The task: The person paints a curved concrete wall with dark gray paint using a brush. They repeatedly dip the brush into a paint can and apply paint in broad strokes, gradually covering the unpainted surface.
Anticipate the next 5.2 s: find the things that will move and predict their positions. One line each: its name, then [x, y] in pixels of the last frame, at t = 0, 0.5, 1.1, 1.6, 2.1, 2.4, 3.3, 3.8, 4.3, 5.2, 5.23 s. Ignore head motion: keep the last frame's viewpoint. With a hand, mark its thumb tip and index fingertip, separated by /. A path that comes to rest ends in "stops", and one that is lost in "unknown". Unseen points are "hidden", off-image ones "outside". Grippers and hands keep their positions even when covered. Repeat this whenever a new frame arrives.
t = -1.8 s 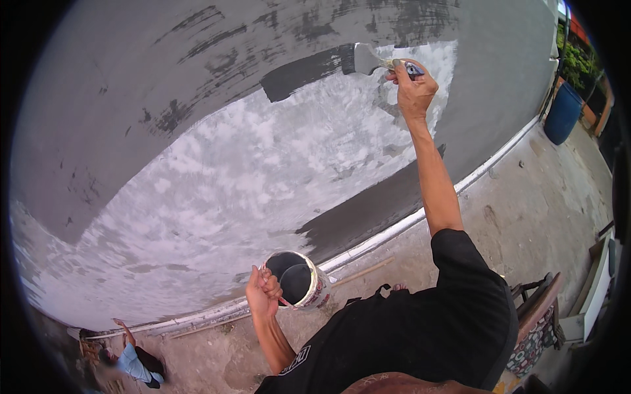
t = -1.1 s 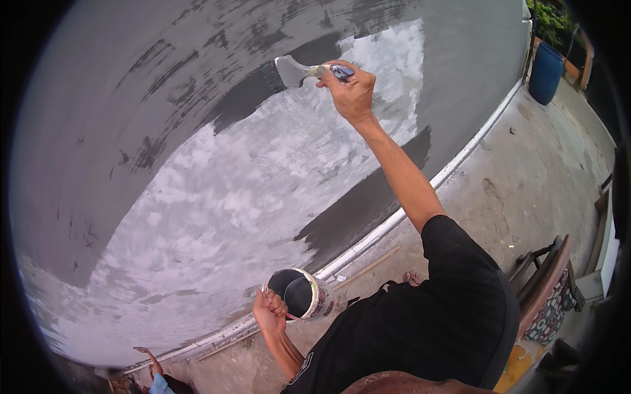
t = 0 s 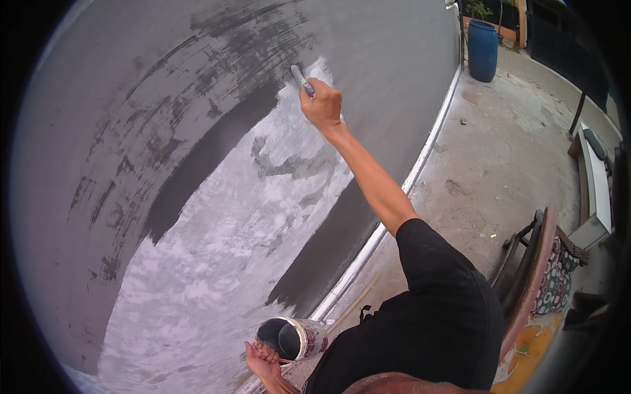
paintbrush with blue handle: [302, 80] [302, 79] [292, 95] [313, 76] [156, 280] [252, 303] [285, 329] [286, 319] [283, 317] [276, 322] [276, 321]
small white paint bucket: [289, 340] [302, 326] [306, 329] [306, 335] [288, 347] [269, 355] [276, 344] [274, 336] [280, 335] [291, 336] [290, 335]
left hand: [241, 341]/[257, 347] [251, 333]/[268, 337] [254, 336]/[273, 340] [260, 342]/[279, 345] [256, 346]/[269, 352] [249, 347]/[262, 353] [254, 335]/[268, 341] [251, 327]/[266, 333] stops
right hand: [301, 90]/[305, 88] [320, 74]/[320, 74] [312, 91]/[308, 89] [313, 81]/[316, 80] [172, 286]/[167, 278] [257, 292]/[254, 291] [290, 331]/[289, 324] [292, 318]/[288, 312] [294, 321]/[289, 315] [286, 326]/[286, 318] [287, 326]/[286, 318]

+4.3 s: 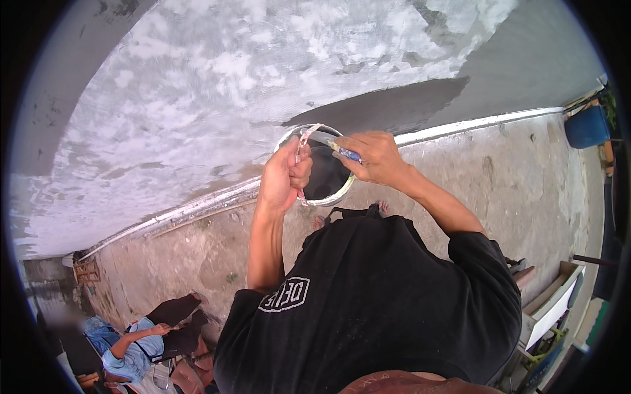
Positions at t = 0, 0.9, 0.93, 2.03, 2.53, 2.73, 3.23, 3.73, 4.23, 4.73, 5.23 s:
paintbrush with blue handle: [331, 145] [313, 146] [314, 144] [327, 148] [325, 144] [320, 161] [362, 93] outside [255, 6] [494, 4] outside
small white paint bucket: [317, 164] [320, 173] [319, 170] [313, 162] [311, 166] [310, 166] [307, 166] [282, 179] [264, 199] [257, 205] [265, 203]
left hand: [292, 136]/[301, 156] [279, 137]/[289, 156] [279, 136]/[289, 155] [281, 136]/[294, 156] [279, 138]/[291, 157] [279, 137]/[292, 156] [262, 140]/[276, 158] [238, 158]/[252, 172] [225, 182]/[236, 193] [215, 193]/[226, 204] [218, 190]/[229, 201]
right hand: [341, 158]/[341, 147] [323, 158]/[325, 148] [323, 158]/[326, 148] [339, 156]/[336, 144] [332, 157]/[331, 146] [330, 165]/[328, 155] [391, 90]/[382, 84] outside [264, 28]/[265, 11] [497, 13]/[501, 11] outside

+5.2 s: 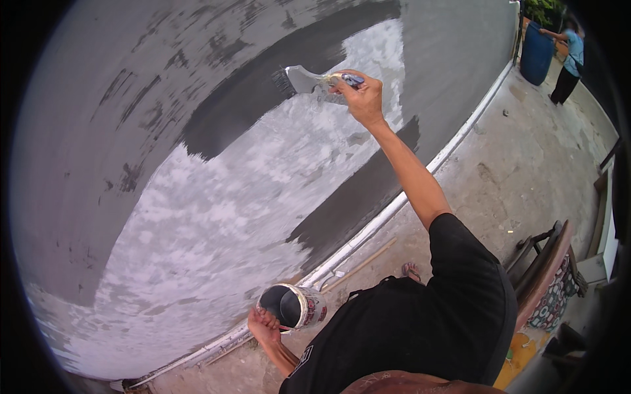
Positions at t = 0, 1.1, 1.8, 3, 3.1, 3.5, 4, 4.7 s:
paintbrush with blue handle: [318, 80] [376, 51] [301, 269] [309, 261] [308, 260] [312, 249] [317, 242] [312, 249]
small white paint bucket: [290, 307] [298, 296] [280, 293] [313, 264] [312, 264] [309, 268] [303, 273] [315, 261]
left hand: [248, 307]/[260, 314] [261, 295]/[274, 301] [265, 269]/[282, 275] [274, 253]/[289, 262] [273, 254]/[288, 263] [285, 257]/[299, 266] [296, 244]/[307, 259] [288, 251]/[300, 261]
right hand: [336, 81]/[333, 76] [389, 54]/[388, 53] [305, 267]/[300, 262] [307, 258]/[316, 258] [305, 256]/[312, 258] [319, 253]/[313, 246] [328, 245]/[319, 238] [322, 254]/[321, 247]

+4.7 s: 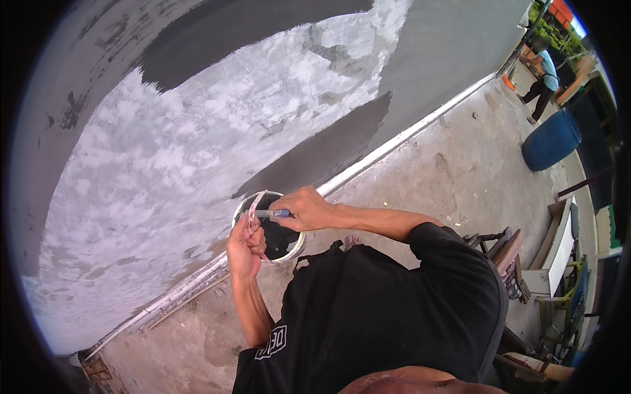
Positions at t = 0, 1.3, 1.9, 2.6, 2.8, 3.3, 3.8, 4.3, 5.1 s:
paintbrush with blue handle: [266, 214] [297, 180] [420, 14] [409, 4] [446, 12] [276, 33] [351, 62] [249, 235] [243, 238]
small white paint bucket: [270, 228] [271, 229] [269, 233] [278, 233] [279, 236] [262, 252] [243, 267] [228, 266] [233, 261]
left hand: [239, 213]/[253, 227] [224, 214]/[240, 227] [212, 226]/[228, 237] [220, 232]/[237, 241] [223, 235]/[240, 244] [214, 250]/[230, 260] [208, 258]/[224, 268] [207, 253]/[222, 262] [211, 242]/[226, 255]
right hand: [277, 220]/[276, 212] [316, 177]/[310, 170] [434, 18]/[432, 18] [424, 9]/[422, 9] [450, 15]/[451, 16] [293, 45]/[293, 34] [377, 61]/[374, 61] [254, 230]/[255, 222] [253, 243]/[246, 234]

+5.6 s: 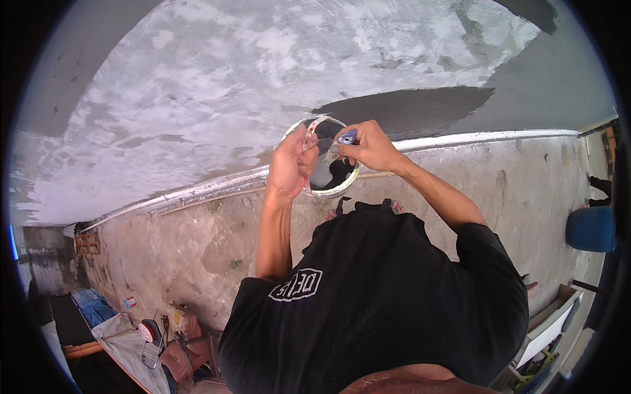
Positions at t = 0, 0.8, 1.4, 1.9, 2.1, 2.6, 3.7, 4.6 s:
paintbrush with blue handle: [330, 155] [344, 151] [342, 140] [346, 152] [349, 141] [363, 134] [358, 135] [368, 16]
small white paint bucket: [321, 157] [335, 156] [331, 159] [334, 159] [333, 159] [335, 160] [343, 151] [319, 161]
left hand: [299, 124]/[310, 144] [320, 131]/[324, 141] [314, 130]/[319, 146] [320, 126]/[326, 143] [322, 127]/[326, 145] [341, 125]/[343, 145] [323, 124]/[328, 144] [280, 135]/[290, 152]
right hand: [337, 152]/[335, 149] [351, 150]/[351, 147] [352, 153]/[351, 141] [352, 150]/[350, 151] [361, 148]/[355, 137] [370, 141]/[364, 129] [366, 147]/[364, 135] [388, 32]/[384, 20]

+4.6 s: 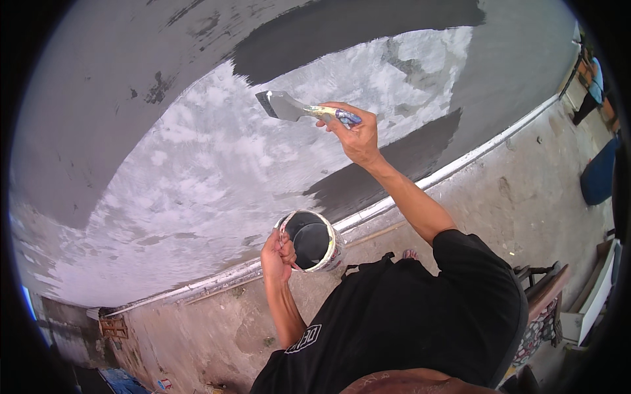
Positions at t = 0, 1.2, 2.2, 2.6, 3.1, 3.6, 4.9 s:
paintbrush with blue handle: [307, 110] [430, 55] [398, 61] [449, 48] [266, 136] [296, 232] [322, 228]
small white paint bucket: [310, 241] [290, 272] [305, 266] [307, 263] [297, 270] [277, 260] [322, 233]
left hand: [272, 227]/[284, 239] [250, 265]/[260, 275] [262, 256]/[272, 266] [266, 256]/[276, 267] [261, 258]/[270, 268] [255, 247]/[267, 259] [285, 212]/[296, 224]
right hand: [327, 118]/[321, 108] [436, 67]/[438, 60] [402, 78]/[405, 67] [458, 57]/[458, 52] [284, 151]/[279, 135] [301, 225]/[302, 220] [326, 227]/[326, 220]

